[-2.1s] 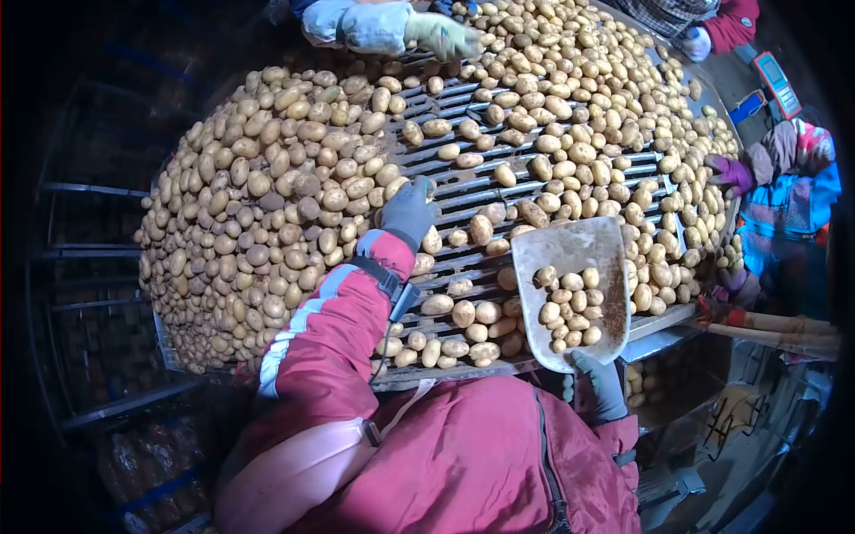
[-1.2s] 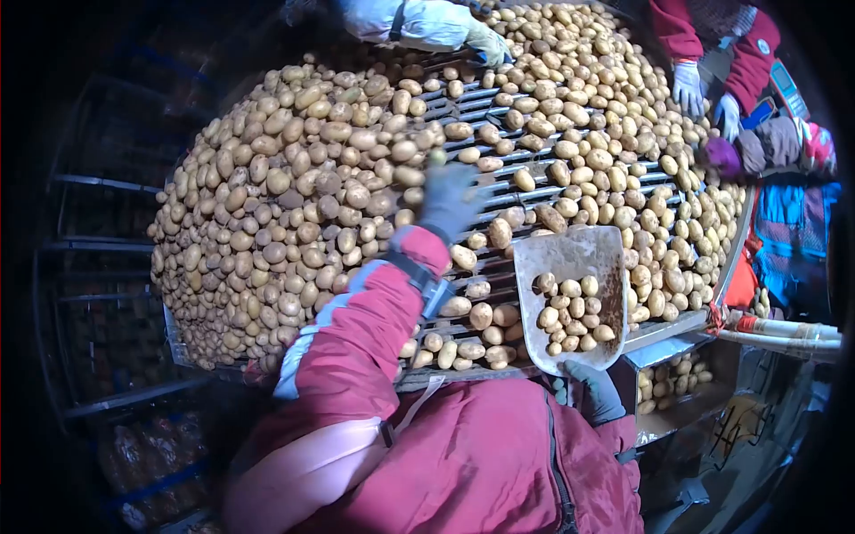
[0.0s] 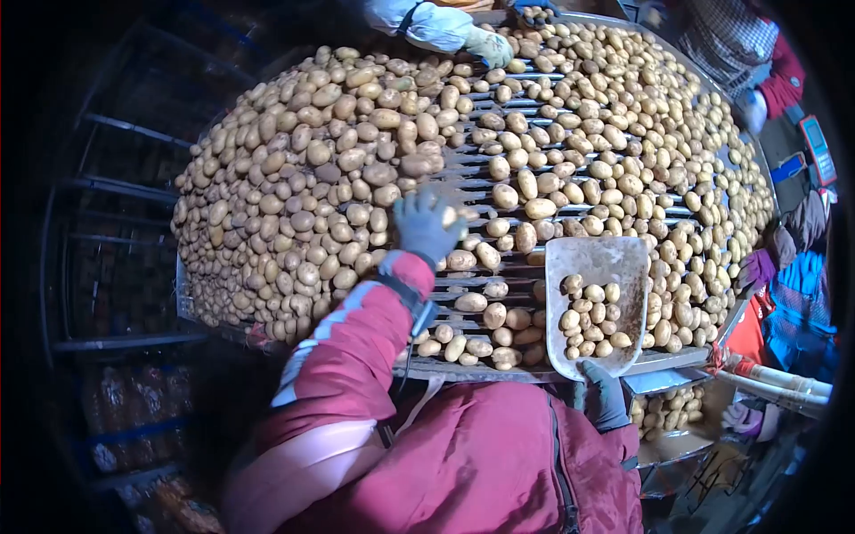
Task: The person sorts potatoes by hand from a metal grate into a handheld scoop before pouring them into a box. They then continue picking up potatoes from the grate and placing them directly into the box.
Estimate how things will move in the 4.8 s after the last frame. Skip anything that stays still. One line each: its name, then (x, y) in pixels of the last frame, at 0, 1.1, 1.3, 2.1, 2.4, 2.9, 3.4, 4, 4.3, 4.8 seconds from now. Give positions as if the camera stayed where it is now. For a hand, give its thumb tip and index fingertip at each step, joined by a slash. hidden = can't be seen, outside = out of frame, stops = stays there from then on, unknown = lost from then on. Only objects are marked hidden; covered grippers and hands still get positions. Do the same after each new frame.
white plastic scoop: (597, 306) (614, 286) (604, 292) (602, 295) (603, 311) (600, 322) (606, 334) (584, 322) (579, 321) (574, 324)
left hand: (459, 222)/(444, 194) (384, 286)/(352, 272) (435, 291)/(404, 267) (446, 242)/(439, 224) (535, 292)/(526, 252) (483, 256)/(480, 242) (474, 225)/(484, 208) (475, 223)/(486, 210) (474, 223)/(483, 209) (505, 266)/(513, 244)
right hand: (587, 368)/(578, 366) (609, 349)/(599, 352) (602, 356)/(593, 358) (595, 358)/(586, 359) (589, 375)/(585, 369) (577, 386)/(572, 384) (581, 396)/(577, 390) (570, 381)/(565, 377) (569, 383)/(563, 379) (567, 391)/(567, 380)

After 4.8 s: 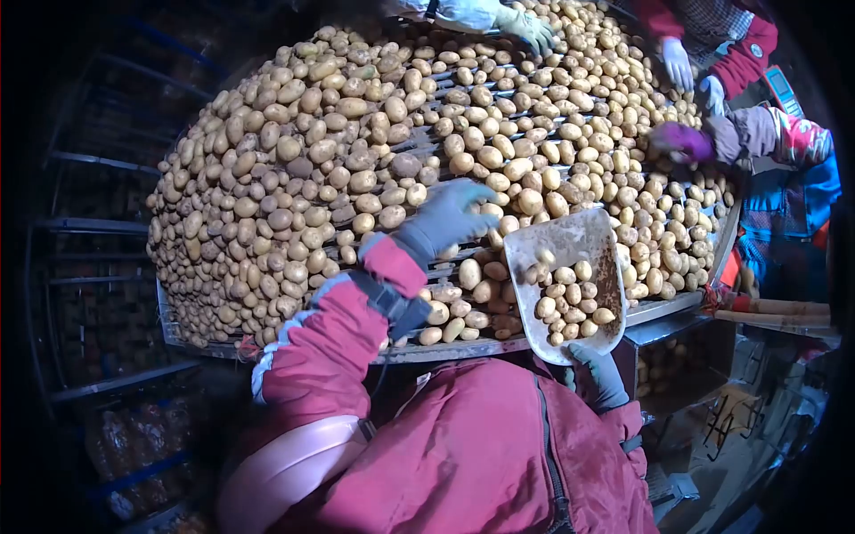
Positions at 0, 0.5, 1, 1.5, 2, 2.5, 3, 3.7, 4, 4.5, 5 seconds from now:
white plastic scoop: (566, 283) (563, 285) (555, 268) (578, 244) (557, 255) (558, 245) (547, 229) (549, 233) (548, 237) (545, 242) (542, 241)
left hand: (489, 234)/(494, 211) (475, 176)/(469, 167) (417, 269)/(400, 243) (491, 287)/(477, 245) (381, 254)/(367, 233) (341, 259)/(331, 254) (300, 295)/(272, 294) (303, 214)/(275, 202) (340, 179)/(317, 172) (471, 122)/(451, 100) (399, 107)/(382, 93)
right hand: (571, 350)/(568, 340) (575, 345)/(572, 335) (568, 330)/(559, 325) (584, 307)/(573, 316) (566, 313)/(555, 320) (562, 305)/(550, 311) (558, 289)/(545, 297) (555, 294)/(545, 302) (555, 294)/(543, 302) (553, 298)/(550, 302) (551, 300)/(549, 302)

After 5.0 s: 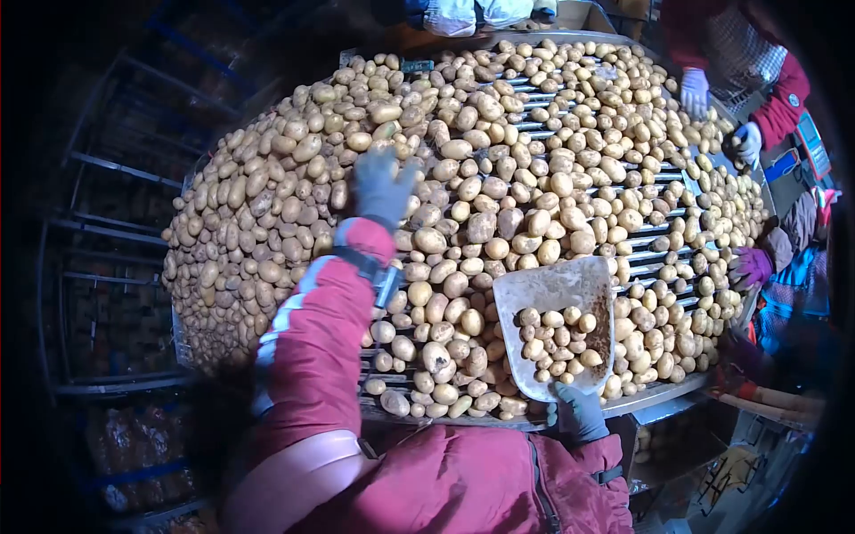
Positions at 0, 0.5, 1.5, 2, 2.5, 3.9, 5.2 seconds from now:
white plastic scoop: (556, 327) (557, 328) (557, 328) (575, 332) (566, 335) (601, 317) (559, 341)
left hand: (419, 175)/(401, 157) (526, 208)/(506, 167) (424, 209)/(413, 194) (498, 231)/(500, 217) (431, 190)/(436, 181) (548, 277)/(545, 242) (462, 191)/(463, 183)
right hand: (558, 388)/(555, 387) (554, 393)/(556, 388) (556, 386)/(556, 388) (570, 395)/(560, 396) (566, 399)/(557, 398) (592, 386)/(579, 393) (560, 401)/(563, 391)

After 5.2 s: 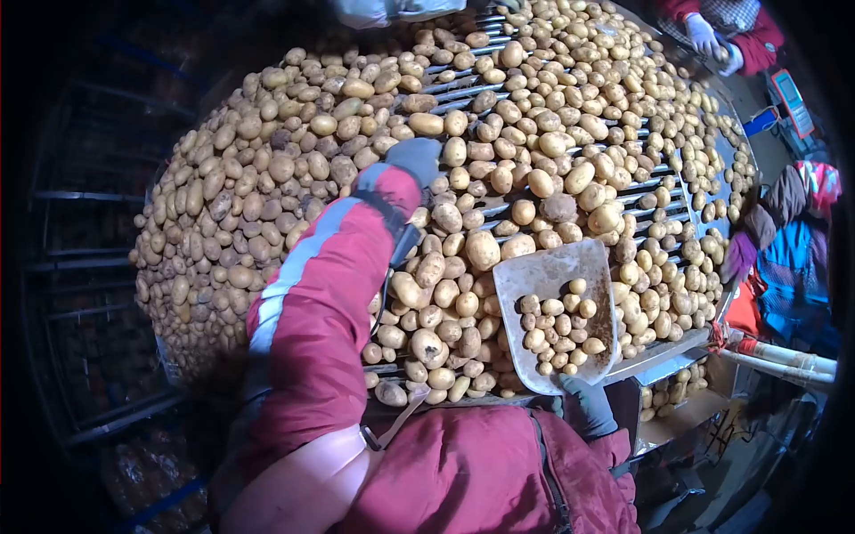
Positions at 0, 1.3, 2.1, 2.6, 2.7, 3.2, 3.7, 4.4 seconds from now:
white plastic scoop: (557, 315) (561, 326) (512, 342) (324, 386) (311, 373) (299, 369) stops
left hand: (433, 163)/(432, 153) (370, 405)/(375, 400) (417, 371)/(424, 346) (326, 403)/(332, 390) (309, 400)/(317, 390) (313, 395)/(336, 396) (365, 428)/(365, 413) (407, 385)/(395, 366)
right hand: (563, 376)/(565, 365) (565, 384)/(561, 388) (539, 400)/(534, 399) (388, 414)/(398, 406) (401, 397)/(396, 383) (360, 303)/(358, 285) (331, 318)/(332, 294) (510, 254)/(495, 241)

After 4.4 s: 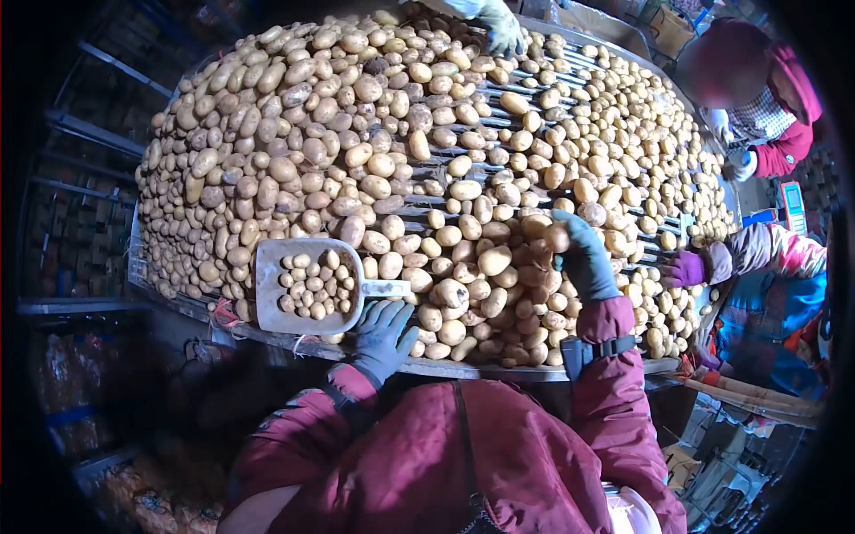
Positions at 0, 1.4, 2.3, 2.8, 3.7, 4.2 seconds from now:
oval tan potato: (557, 238) hidden (562, 383) (551, 465) hidden hidden
oval tan potato: hidden hidden (568, 357) (565, 451) hidden hidden
left hand: (414, 330)/(407, 309) (413, 326)/(405, 308) (414, 329)/(411, 310) (409, 324)/(405, 304) (401, 321)/(399, 302) (492, 301)/(493, 267)
right hand: (571, 221)/(554, 212) (501, 194)/(508, 189) (574, 364)/(568, 347) (575, 459)/(572, 442) (585, 459)/(580, 449) (524, 343)/(515, 322)

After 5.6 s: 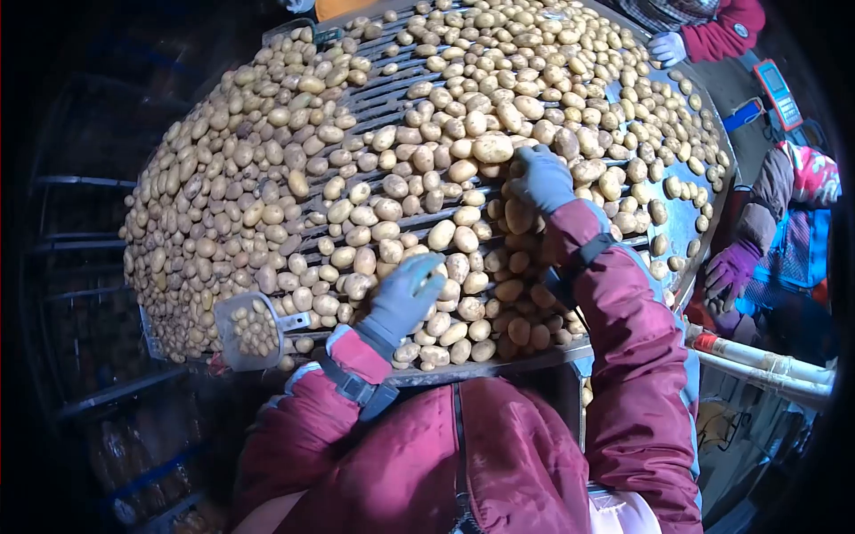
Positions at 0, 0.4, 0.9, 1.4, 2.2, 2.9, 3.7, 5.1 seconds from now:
large round potato: (521, 187) (586, 246) (568, 325) (540, 362) (563, 490) (555, 502) hidden hidden
long tan potato: hidden (463, 169) (536, 223) (528, 328) (583, 475) hidden hidden hidden
long pale potato: hidden hidden hidden hidden hidden hidden (490, 222) (465, 246)
left hand: (442, 282)/(441, 264) (465, 189)/(461, 164) (550, 234)/(545, 209) (474, 301)/(481, 277) (437, 269)/(443, 248) (438, 272)/(443, 252) (434, 271)/(436, 250) (478, 230)/(499, 224)
right hand: (510, 191)/(521, 163) (598, 211)/(575, 217) (579, 281)/(557, 269) (560, 322)/(529, 312) (590, 488)/(587, 476) (576, 494)/(570, 491) (594, 335)/(591, 321) (580, 275)/(579, 262)

